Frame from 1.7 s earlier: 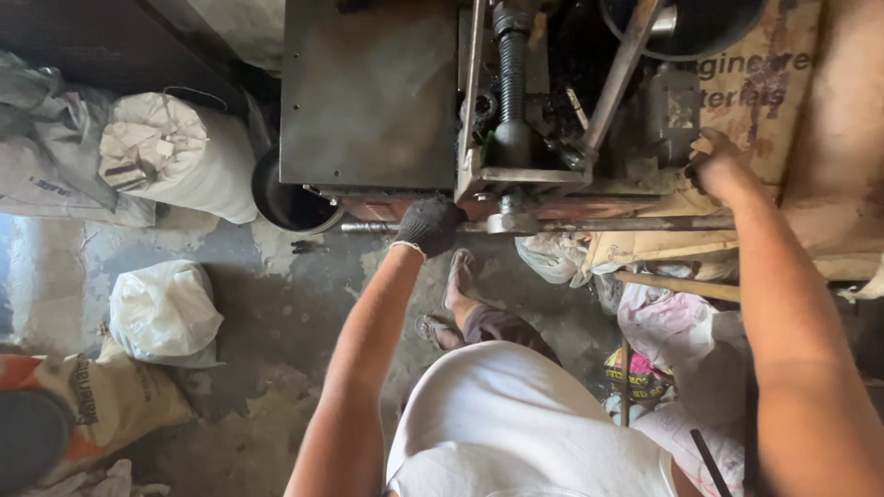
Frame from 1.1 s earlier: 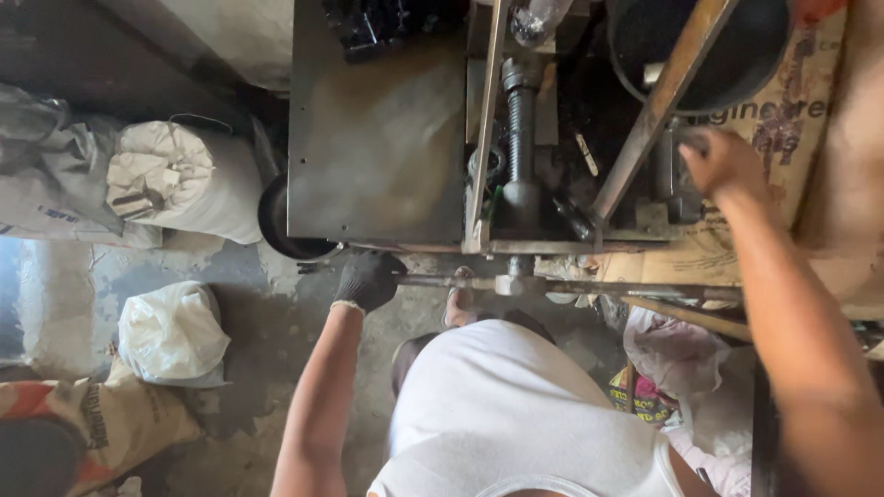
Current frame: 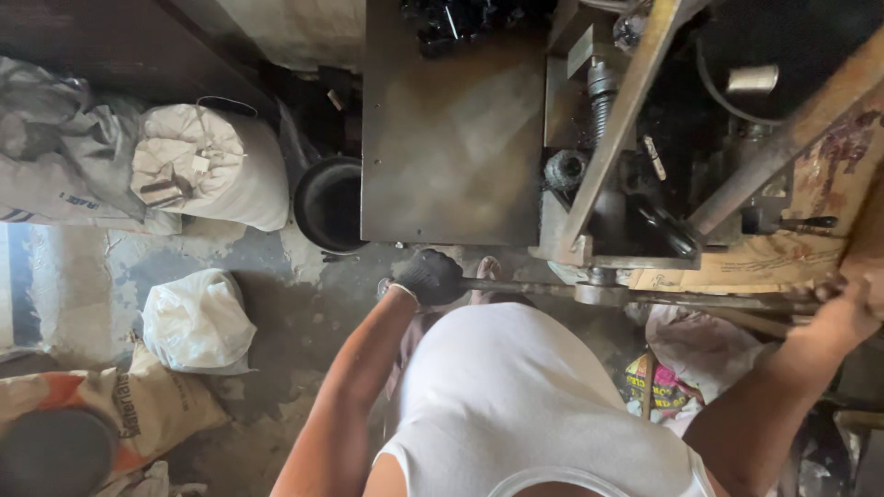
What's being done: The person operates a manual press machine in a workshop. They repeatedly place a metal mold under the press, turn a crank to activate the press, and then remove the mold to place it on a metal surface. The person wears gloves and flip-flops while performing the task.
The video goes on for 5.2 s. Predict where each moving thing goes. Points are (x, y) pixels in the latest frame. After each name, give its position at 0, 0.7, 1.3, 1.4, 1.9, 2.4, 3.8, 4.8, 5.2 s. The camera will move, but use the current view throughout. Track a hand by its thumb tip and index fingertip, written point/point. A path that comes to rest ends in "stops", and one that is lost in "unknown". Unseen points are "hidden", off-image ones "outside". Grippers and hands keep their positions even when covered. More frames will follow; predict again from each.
long steel crank bar: (615, 295) (608, 311) (592, 304) (619, 298) (638, 319) stops
thick metal mold half with pins: hidden hidden hidden hidden hidden hidden (475, 150) (476, 184) (415, 198)
square metal mold plate with cavities: hidden hidden hidden hidden hidden hidden (466, 176) (490, 200) (469, 188)
left hand: (465, 285)/(448, 286) (512, 297)/(521, 276) (463, 244)/(471, 235) (464, 245)/(472, 235) (497, 217)/(503, 199) (593, 47)/(553, 14) (486, 175)/(471, 126) (487, 220)/(509, 156) (432, 233)/(406, 155)
right hand: (825, 257)/(829, 247) (668, 355)/(670, 336) (650, 278)/(639, 277) (749, 289)/(729, 285) (803, 261)/(795, 259) (642, 58)/(636, 64) (633, 220)/(639, 218) (639, 217)/(641, 212) (510, 210)/(512, 203)

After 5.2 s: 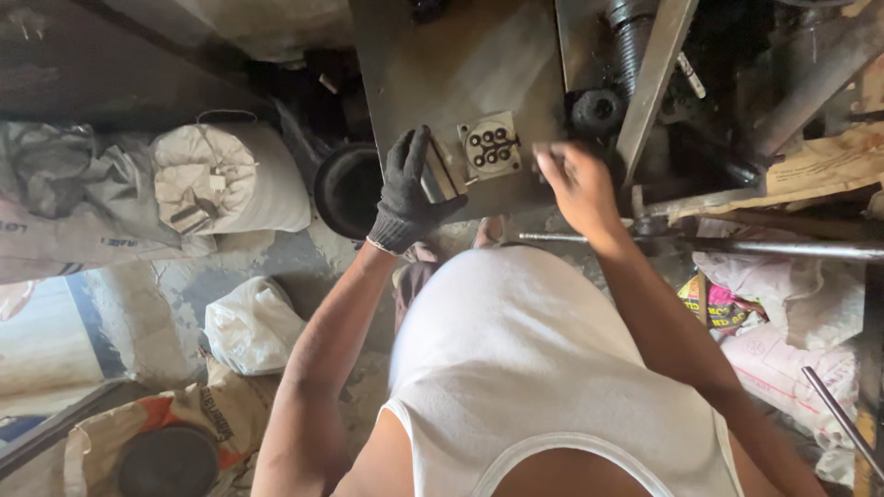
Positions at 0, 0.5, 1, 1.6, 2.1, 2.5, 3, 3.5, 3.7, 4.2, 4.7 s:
long steel crank bar: (691, 246) (691, 246) (691, 246) (691, 246) (691, 246) (691, 246) (691, 246) (691, 246) (691, 246) (691, 246) (723, 223)
thick metal mold half with pins: (439, 168) (430, 159) (431, 160) (434, 164) (448, 160) (468, 145) (541, 13) outside outside outside hidden
square metal mold plate with cavities: (489, 146) (489, 146) (489, 146) (489, 153) (471, 157) (479, 160) (553, 29) outside outside outside hidden
left hand: (462, 200)/(422, 125) (454, 211)/(389, 134) (452, 213)/(397, 137) (450, 207)/(404, 143) (449, 197)/(435, 121) (466, 188)/(447, 130) (557, 49)/(523, 22) (580, 3)/outside outside outside (511, 118)/(520, 89)
right hand: (541, 161)/(541, 152) (518, 125)/(524, 125) outside (509, 189)/(490, 127) (489, 186)/(501, 109) (551, 201)/(563, 139) (681, 138)/(707, 112) (669, 143)/(684, 128) (672, 140)/(685, 131) (689, 142)/(692, 142) (856, 222)/(872, 208)

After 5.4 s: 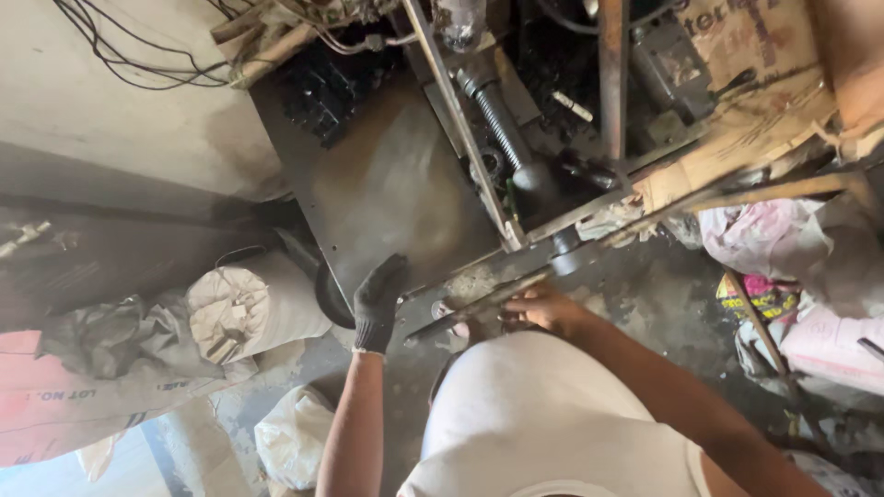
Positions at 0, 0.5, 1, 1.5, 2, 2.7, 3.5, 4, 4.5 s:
long steel crank bar: (587, 248) (623, 253) (617, 263) (601, 253) (590, 241) (570, 240) (572, 239) stops
black-handled control lever: (736, 81) hidden hidden hidden hidden (693, 44) (708, 42) (709, 30) (708, 31)
left hand: (400, 278)/(398, 260) (513, 298)/(512, 277) (485, 319)/(475, 319) (461, 328)/(450, 329) (512, 290)/(503, 289) (508, 285)/(504, 284) (512, 286)/(509, 284) (529, 289)/(525, 289) (531, 286)/(525, 283)

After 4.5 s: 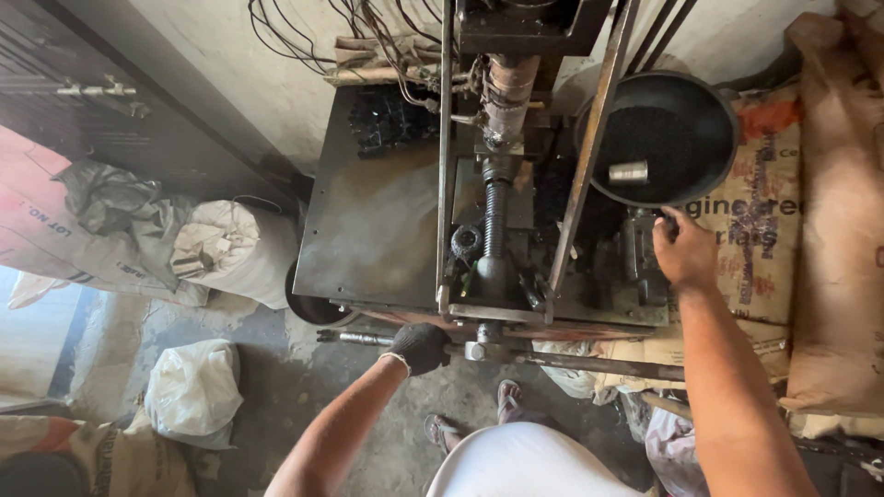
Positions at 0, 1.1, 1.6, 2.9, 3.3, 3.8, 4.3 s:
long steel crank bar: (518, 356) (523, 355) (528, 371) (536, 350) (541, 371) (540, 375) (534, 364)
black-handled control lever: (667, 224) (671, 232) (695, 225) (694, 301) (654, 216) (675, 254) (699, 295)
left hand: (447, 358)/(445, 354) (445, 360)/(448, 360) (448, 360)/(450, 352) (384, 333)/(397, 332) (382, 338)/(396, 335) (387, 333)/(398, 329) (386, 336)/(390, 335)
right hand: (657, 221)/(665, 206) (665, 223)/(668, 214) (696, 221)/(693, 207) (687, 298)/(703, 280) (642, 220)/(651, 209) (608, 122)/(616, 115) (755, 290)/(761, 294)

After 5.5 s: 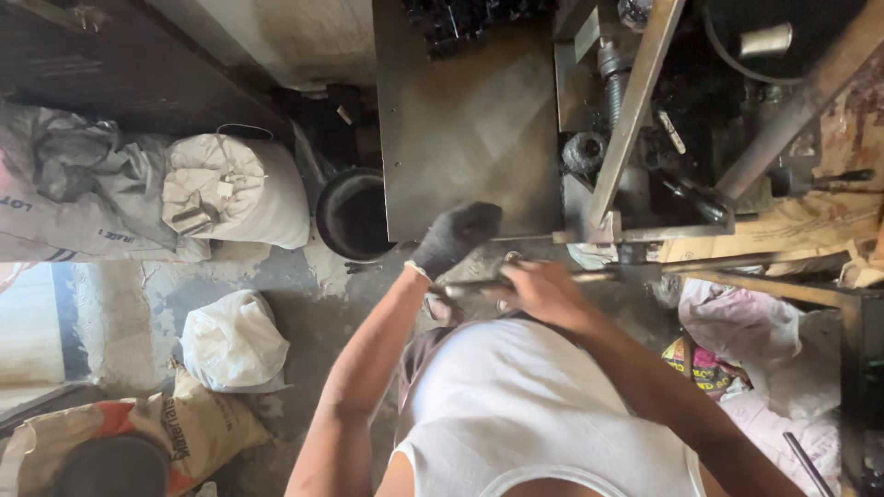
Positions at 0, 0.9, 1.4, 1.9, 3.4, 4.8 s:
long steel crank bar: (649, 271) (681, 272) stops
thick metal mold half with pins: hidden hidden (591, 17) (546, 31) (510, 147) (436, 175)
square metal mold plate with cavities: hidden hidden (585, 38) (541, 52) (520, 163) (490, 152)
left hand: (491, 232)/(500, 215) (496, 221)/(500, 206) (589, 43)/(562, 7) (533, 51)/(514, 19) (523, 173)/(527, 99) (450, 217)/(406, 140)
right hand: (502, 294)/(512, 282) outside (657, 6)/(660, 15) (660, 26)/(654, 25) (665, 161)/(670, 160) (550, 38)/(548, 44)

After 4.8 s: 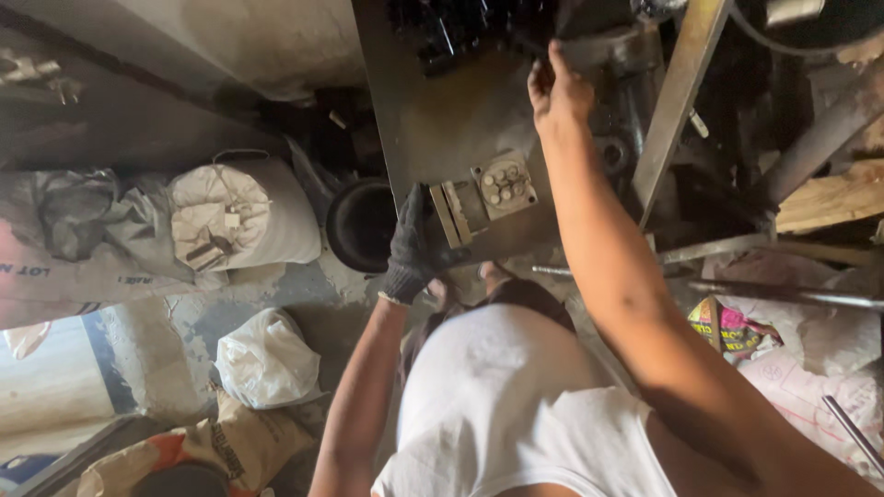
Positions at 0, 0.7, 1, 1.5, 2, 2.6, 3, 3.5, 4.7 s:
long steel crank bar: (698, 286) (698, 286) (698, 286) (698, 286) (698, 286) (698, 286) (698, 286) (698, 286) (671, 280)
thick metal mold half with pins: (450, 214) (461, 211) (452, 208) (477, 204) (531, 115) (591, 26) (601, 29) hidden hidden
square metal mold plate with cavities: (504, 185) (506, 191) (505, 208) (498, 212) (547, 124) (595, 37) (606, 38) hidden hidden
left hand: (468, 255)/(415, 182) (475, 250)/(433, 188) (469, 246)/(446, 204) (474, 250)/(470, 180) (541, 150)/(512, 117) (585, 57)/(561, 4) (593, 52)/(579, 49) (602, 49)/(595, 47) (475, 247)/(477, 227)
right hand: (557, 47)/(555, 50) (548, 196)/(502, 155) (520, 236)/(485, 180) (532, 229)/(541, 172) (701, 205)/(723, 179) (690, 203)/(701, 187) (687, 208)/(697, 200) (698, 199)/(706, 190) (640, 281)/(637, 264)

